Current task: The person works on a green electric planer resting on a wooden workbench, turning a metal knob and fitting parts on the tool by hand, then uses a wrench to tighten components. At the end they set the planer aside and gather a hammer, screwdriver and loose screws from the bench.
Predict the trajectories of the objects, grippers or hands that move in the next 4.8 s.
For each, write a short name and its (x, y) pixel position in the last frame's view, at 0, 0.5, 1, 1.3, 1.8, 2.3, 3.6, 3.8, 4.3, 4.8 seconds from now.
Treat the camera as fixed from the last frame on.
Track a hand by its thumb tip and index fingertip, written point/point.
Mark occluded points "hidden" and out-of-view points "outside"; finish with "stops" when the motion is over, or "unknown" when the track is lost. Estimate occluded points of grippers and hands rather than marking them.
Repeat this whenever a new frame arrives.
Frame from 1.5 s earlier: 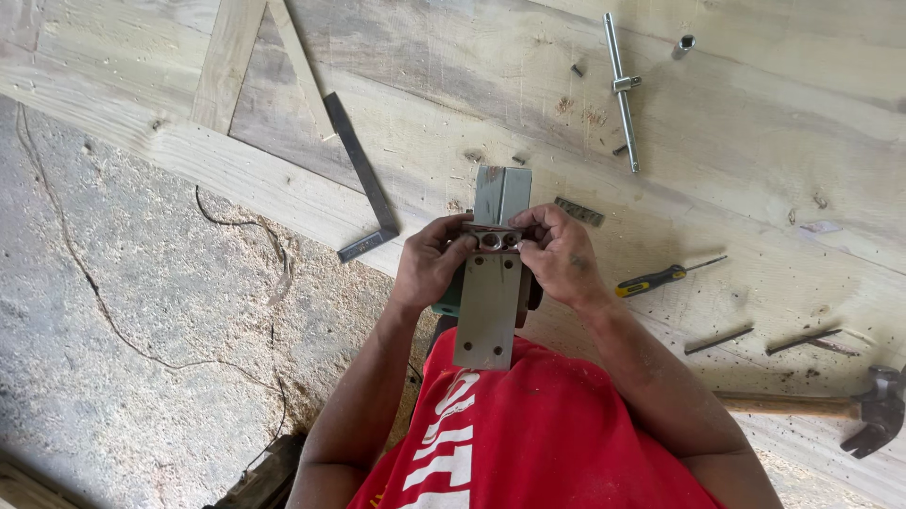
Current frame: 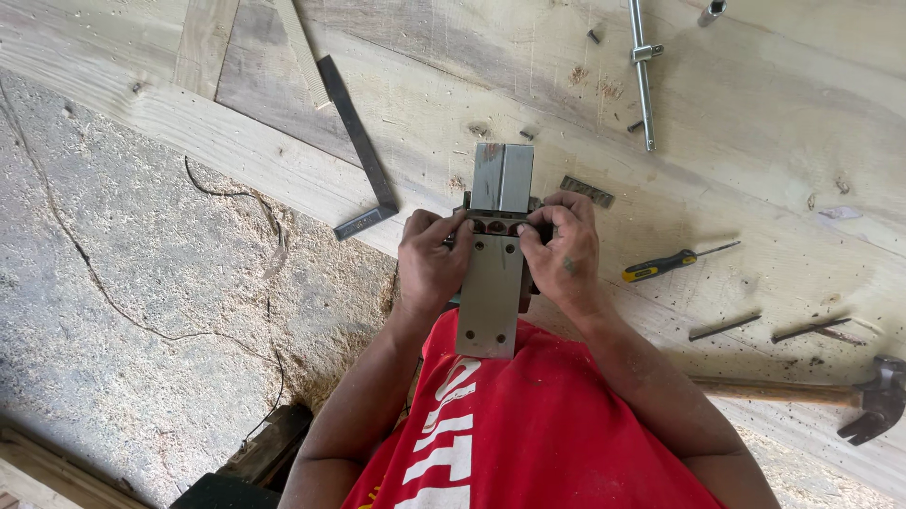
left hand: (466, 222)/(463, 211) (476, 222)/(465, 207) (474, 209)/(469, 209) (480, 214)/(477, 216) (478, 215)/(471, 217) (477, 213)/(465, 221) (475, 210)/(462, 220) (473, 214)/(461, 223) (478, 197)/(466, 206) (474, 196)/(465, 201)
right hand: (525, 229)/(533, 224) (529, 225)/(540, 217) (529, 213)/(540, 213) (533, 224)/(547, 221) (533, 226)/(546, 226) (528, 222)/(545, 206) (534, 223)/(550, 208) (526, 228)/(545, 208) (535, 211)/(550, 203) (535, 217)/(551, 212)

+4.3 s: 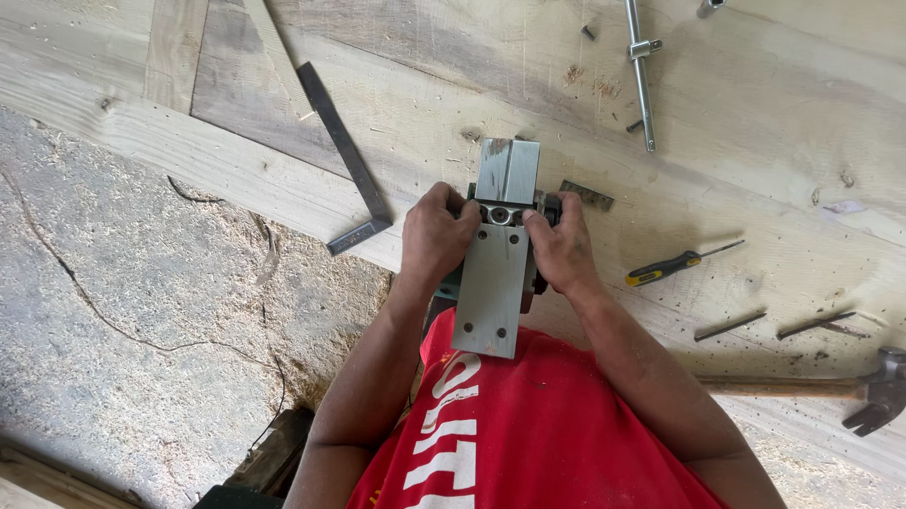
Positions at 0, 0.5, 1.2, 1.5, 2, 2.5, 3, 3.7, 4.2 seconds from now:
green electric planer: (495, 250) (495, 251) (454, 238) (443, 259) (455, 253) (484, 256) (500, 260) (473, 257) (429, 222)
three-hole metal clamp plate: (500, 215) (500, 215) (461, 195) (460, 201) (458, 211) (492, 216) (506, 219) (481, 218) (441, 182)
small dark bolt: (634, 126) (634, 126) (634, 126) (634, 126) (597, 100) hidden hidden hidden hidden
left hand: (474, 204)/(462, 213) (470, 203)/(460, 207) (491, 142)/(486, 136) (602, 130)/(601, 128) (594, 110)/(590, 104) (469, 202)/(475, 195) (484, 214)/(491, 207) (453, 219)/(465, 205) (416, 183)/(427, 166)
right hand: (533, 214)/(547, 203) (533, 219)/(548, 211) (483, 194)/(508, 185) (474, 191)/(502, 182) (483, 213)/(501, 205) (519, 220)/(542, 207) (535, 226)/(537, 203) (505, 226)/(492, 209) (460, 194)/(451, 188)

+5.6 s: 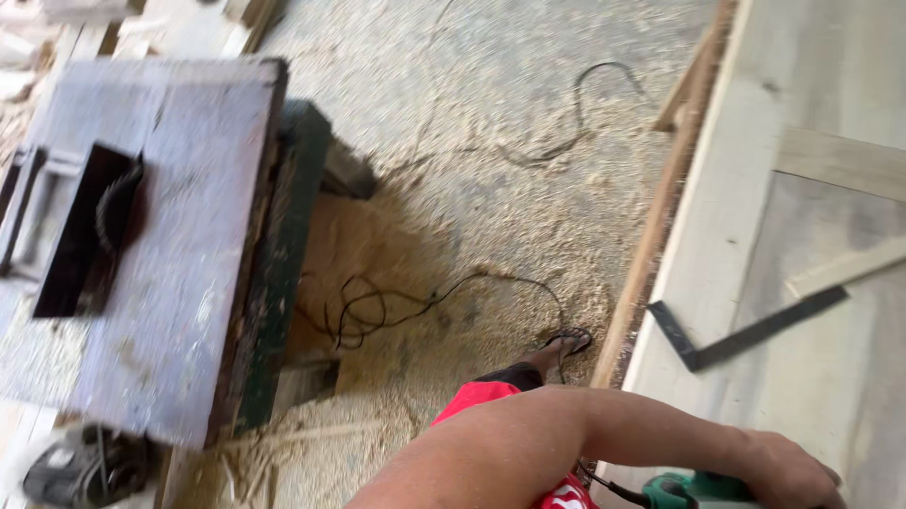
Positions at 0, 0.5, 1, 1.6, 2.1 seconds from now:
green electric planer: (701, 493) (709, 495) (718, 497) (693, 434) (705, 436)
three-hole metal clamp plate: hidden hidden outside (736, 448) (745, 447)

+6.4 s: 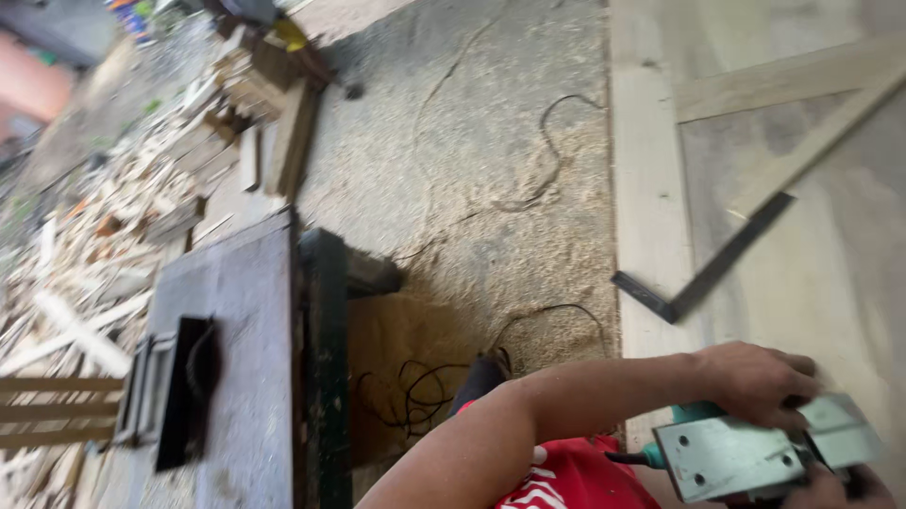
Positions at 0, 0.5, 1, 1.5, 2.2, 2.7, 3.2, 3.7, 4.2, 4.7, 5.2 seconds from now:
green electric planer: (757, 450) (704, 418) (692, 436) (694, 444) (699, 441) (697, 442) (696, 443) (696, 445) (697, 443) (679, 446) (684, 446)
three-hole metal clamp plate: (803, 445) (751, 414) (735, 430) (733, 437) (733, 435) (730, 436) (734, 437) (732, 439) (732, 438) (712, 440) (721, 443)
left hand: (815, 434)/(807, 411) (757, 397)/(774, 398) (738, 411)/(748, 404) (722, 415)/(739, 413) (719, 411)/(733, 408) (711, 411)/(728, 408) (714, 410)/(735, 405) (721, 404)/(737, 400) (725, 410)/(741, 407) (693, 360)/(711, 373) (709, 404)/(711, 402)

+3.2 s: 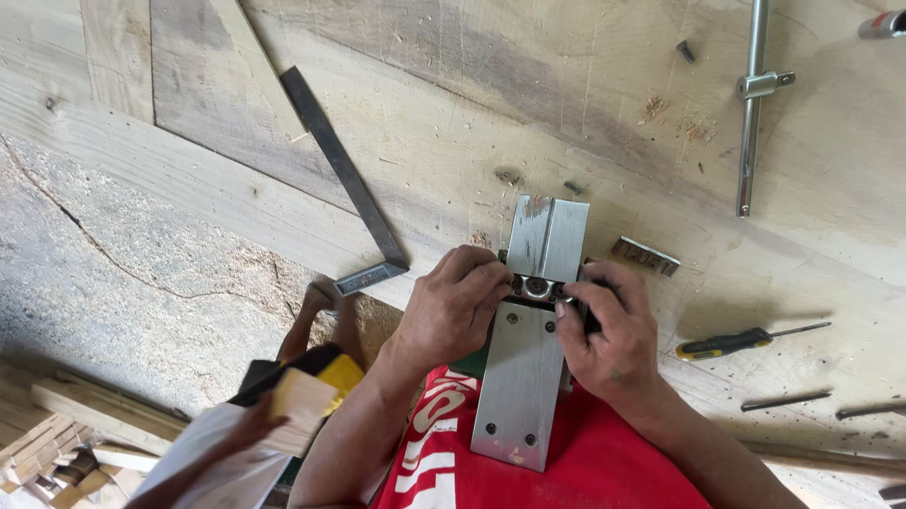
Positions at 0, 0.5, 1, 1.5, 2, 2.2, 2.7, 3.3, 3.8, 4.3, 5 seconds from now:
left hand: (505, 292)/(507, 273) (500, 289)/(502, 273) (506, 295)/(509, 278) (452, 283)/(468, 277) (499, 287)/(500, 277) (502, 289)/(497, 276) (504, 283)/(494, 284) (500, 282)/(489, 288) (498, 289)/(487, 293) (499, 280)/(489, 284) (504, 277)/(492, 273)
right hand: (564, 307)/(571, 289) (570, 301)/(577, 289) (573, 309)/(563, 293) (578, 319)/(564, 306) (574, 310)/(578, 298) (571, 314)/(571, 299) (558, 336)/(564, 304) (569, 334)/(576, 306) (553, 332)/(563, 305) (550, 331)/(566, 299) (554, 330)/(562, 297)

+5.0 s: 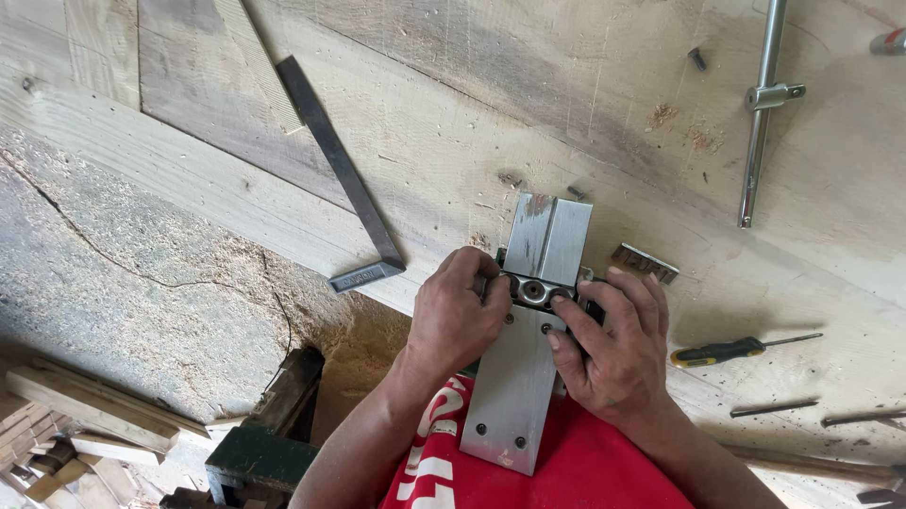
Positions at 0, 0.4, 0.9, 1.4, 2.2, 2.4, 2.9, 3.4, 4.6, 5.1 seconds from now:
three-hole metal clamp plate: (532, 291) (536, 291) (535, 292) (535, 293) (532, 297) (531, 294) (529, 287) (529, 290) (532, 298) (560, 281)
left hand: (503, 280)/(490, 275) (493, 272)/(492, 268) (468, 273)/(490, 253) (502, 288)/(500, 272) (508, 301)/(503, 287) (507, 300)/(503, 288) (497, 290)/(498, 276) (496, 297)/(487, 288) (499, 288)/(497, 276) (484, 277)/(494, 262)
right hand: (551, 335)/(560, 302) (554, 334)/(562, 299) (558, 334)/(562, 301) (556, 334)/(561, 301) (550, 338)/(574, 293) (550, 336)/(573, 296) (558, 322)/(564, 299) (556, 325)/(558, 305) (572, 311)/(584, 298) (610, 279)/(595, 280)

